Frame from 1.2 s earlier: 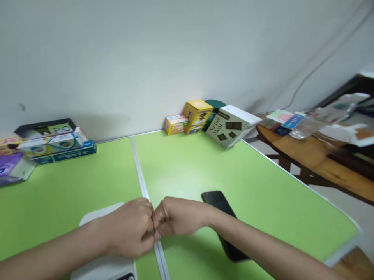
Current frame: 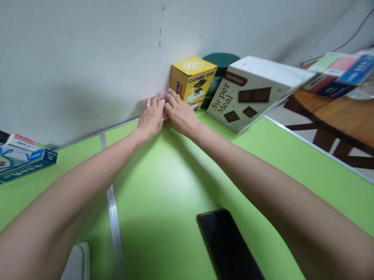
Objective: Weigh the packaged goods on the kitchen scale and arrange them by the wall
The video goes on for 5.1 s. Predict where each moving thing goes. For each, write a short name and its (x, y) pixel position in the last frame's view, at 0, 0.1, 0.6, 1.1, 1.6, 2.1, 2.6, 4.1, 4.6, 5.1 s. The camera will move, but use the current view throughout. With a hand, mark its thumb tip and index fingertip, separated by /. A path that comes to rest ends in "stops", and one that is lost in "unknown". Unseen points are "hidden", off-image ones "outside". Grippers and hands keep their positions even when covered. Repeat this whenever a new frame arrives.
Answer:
pink and orange soap pack: (163, 111) (159, 119) outside outside outside outside outside hidden hidden outside
yellow printed carton: (193, 84) (193, 84) (193, 84) (193, 84) (193, 84) (193, 84) (193, 84) (193, 84) (181, 98) (161, 174)
left hand: (157, 120)/(162, 109) (152, 128)/(158, 118) outside outside outside (1, 237)/outside (31, 212)/outside (185, 128)/(174, 105) (182, 127)/(167, 102) (128, 236)/(113, 181)
right hand: (167, 112)/(157, 105) (163, 122)/(156, 113) outside outside outside outside outside (197, 119)/(197, 105) (187, 123)/(189, 108) (149, 236)/(149, 190)

